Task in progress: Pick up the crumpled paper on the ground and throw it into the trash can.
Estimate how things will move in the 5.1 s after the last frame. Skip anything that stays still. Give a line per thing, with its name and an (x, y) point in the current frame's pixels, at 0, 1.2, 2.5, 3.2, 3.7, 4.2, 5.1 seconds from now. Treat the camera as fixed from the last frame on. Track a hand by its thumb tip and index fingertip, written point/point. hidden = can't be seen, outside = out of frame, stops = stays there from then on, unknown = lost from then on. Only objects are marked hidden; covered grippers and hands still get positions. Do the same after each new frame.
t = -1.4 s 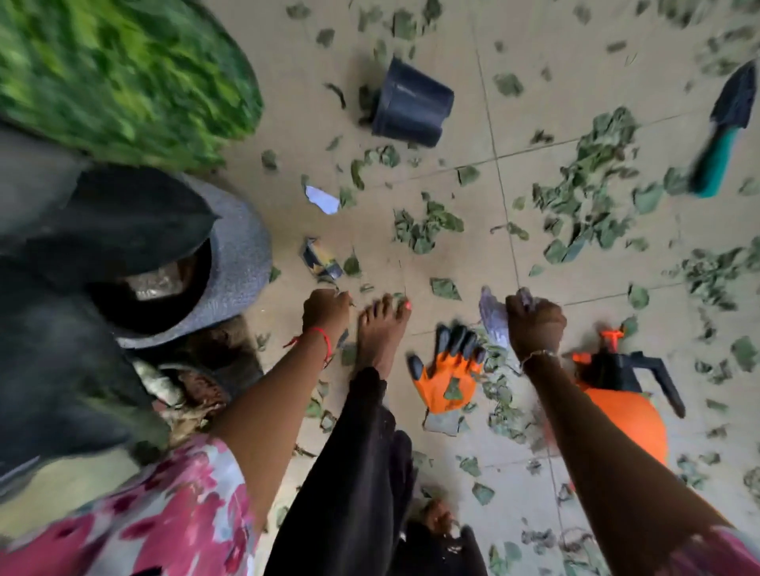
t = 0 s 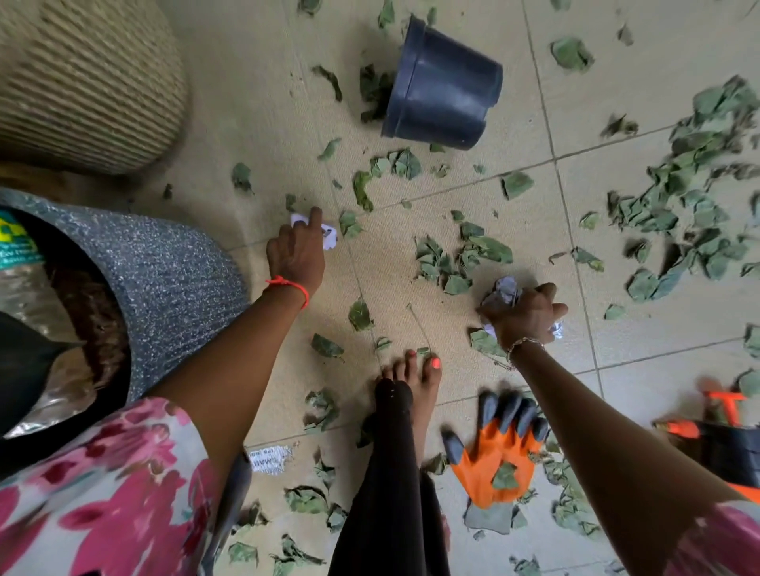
large crumpled white paper: (506, 297) hidden hidden hidden hidden outside hidden

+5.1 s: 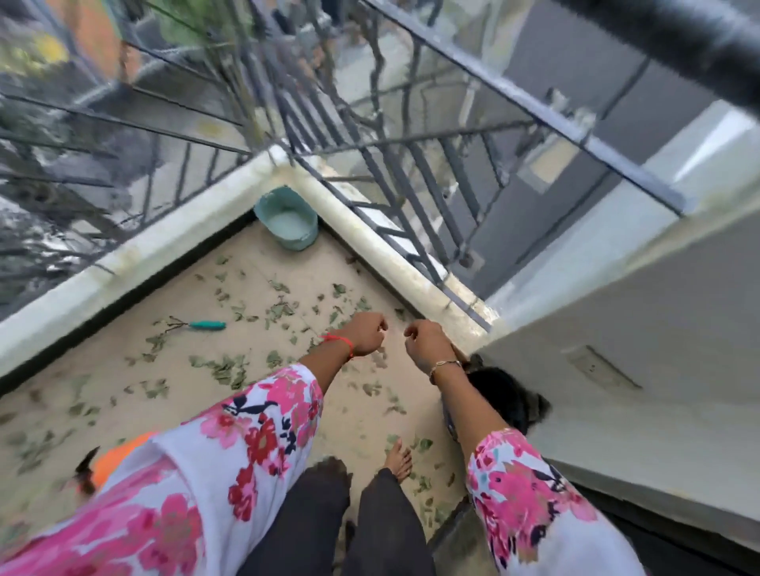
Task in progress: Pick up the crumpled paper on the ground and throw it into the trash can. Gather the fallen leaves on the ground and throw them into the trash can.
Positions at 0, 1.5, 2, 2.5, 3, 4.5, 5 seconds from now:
left hand: (377, 333)/(383, 328) outside outside outside outside outside outside
right hand: (415, 339)/(407, 337) outside outside outside outside outside outside

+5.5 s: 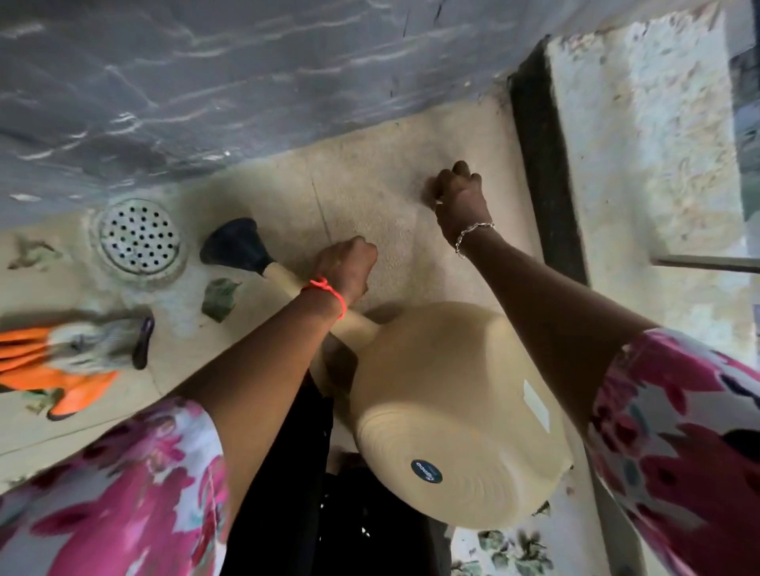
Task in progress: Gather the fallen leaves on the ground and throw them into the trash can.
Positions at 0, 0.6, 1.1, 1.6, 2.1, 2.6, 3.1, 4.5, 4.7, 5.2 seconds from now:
handful of fallen green leaves: hidden (374, 243) (227, 438) outside outside (161, 436) (53, 433) outside outside outside
left hand: (354, 274)/(361, 265) (351, 254)/(360, 251) (180, 529)/(168, 460) outside outside (178, 551)/(209, 541) (50, 411)/(45, 416) outside outside outside
right hand: (452, 200)/(442, 186) (391, 234)/(372, 234) (233, 474)/(208, 426) outside outside (145, 430)/(158, 402) (198, 306)/(205, 292) outside outside outside

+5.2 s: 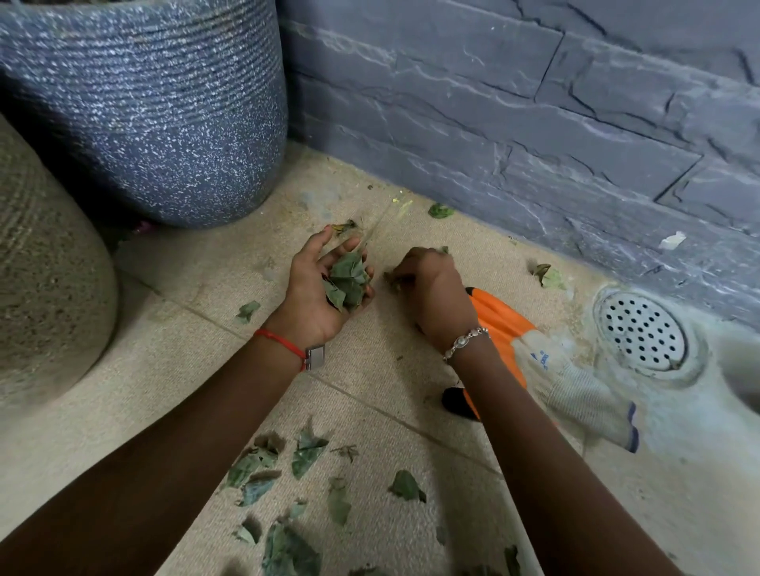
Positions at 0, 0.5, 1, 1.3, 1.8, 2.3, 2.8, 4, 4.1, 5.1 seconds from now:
handful of fallen green leaves: (346, 281) (320, 276) (327, 277) (343, 282) (372, 288) (388, 291) (380, 296) (232, 435) (193, 467) (77, 532)
left hand: (338, 226)/(365, 242) (319, 228)/(330, 239) (314, 226)/(345, 235) (336, 235)/(354, 243) (367, 238)/(386, 248) (387, 245)/(404, 254) (382, 252)/(394, 260) (235, 368)/(249, 385) (200, 400)/(201, 417) (79, 458)/(80, 474)
right hand: (407, 275)/(392, 273) (361, 209)/(348, 189) (355, 247)/(327, 233) (426, 223)/(419, 198) (451, 256)/(448, 260) (436, 231)/(429, 219) (530, 248)/(520, 238) (277, 389)/(222, 397) (292, 359)/(241, 348) (155, 505)/(158, 453)

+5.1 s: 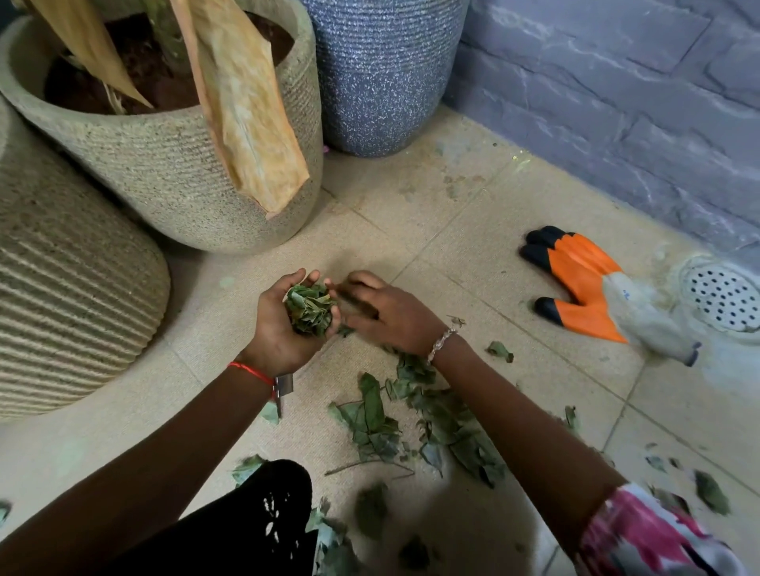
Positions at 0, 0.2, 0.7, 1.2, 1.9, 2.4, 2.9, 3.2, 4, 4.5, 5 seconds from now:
handful of fallen green leaves: (309, 308) (302, 305) (302, 307) (312, 314) (341, 327) (405, 338) (438, 281) outside hidden hidden hidden
handful of fallen green leaves: (410, 416) (410, 416) (379, 415) (368, 414) (453, 345) (492, 357) (514, 317) outside hidden hidden hidden
left hand: (311, 269)/(319, 273) (307, 267)/(311, 271) (305, 270)/(307, 276) (319, 277)/(319, 286) (341, 291)/(351, 294) (409, 301)/(420, 306) (441, 243)/(446, 251) outside unknown
right hand: (341, 313)/(337, 290) (379, 332)/(371, 327) (338, 356)/(342, 312) (335, 442)/(344, 374) (451, 291)/(449, 311) (527, 304)/(506, 325) (557, 228)/(546, 267) unknown

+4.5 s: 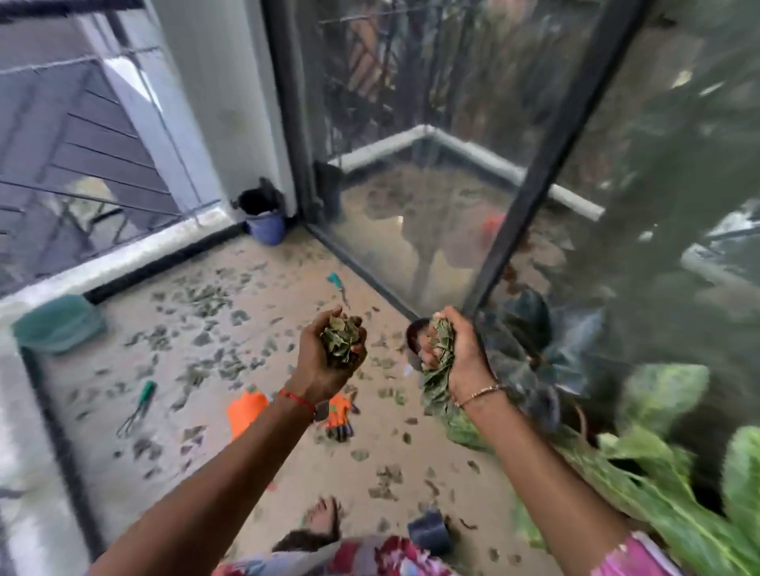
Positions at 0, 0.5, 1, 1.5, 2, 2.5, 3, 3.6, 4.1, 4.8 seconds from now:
handful of fallen green leaves: (341, 338) (229, 240) (224, 139) (211, 93) (217, 121) (241, 170) (236, 153) hidden hidden hidden
handful of fallen green leaves: (439, 362) (304, 244) (279, 134) (255, 86) (239, 99) (243, 159) (240, 150) hidden hidden hidden
left hand: (348, 310)/(354, 321) (234, 219)/(245, 230) (224, 130)/(227, 137) (209, 85)/(211, 94) (216, 117)/(214, 119) (236, 168)/(242, 163) (230, 144)/(232, 151) (113, 100)/(102, 106) (129, 184)/(85, 191) (221, 300)/(233, 332)
right hand: (434, 310)/(442, 326) (309, 223)/(317, 230) (278, 129)/(283, 130) (256, 91)/(261, 89) (247, 104)/(246, 100) (245, 164)/(243, 163) (237, 150)/(237, 155) (130, 98)/(124, 108) (120, 182)/(96, 192) (193, 304)/(182, 341)

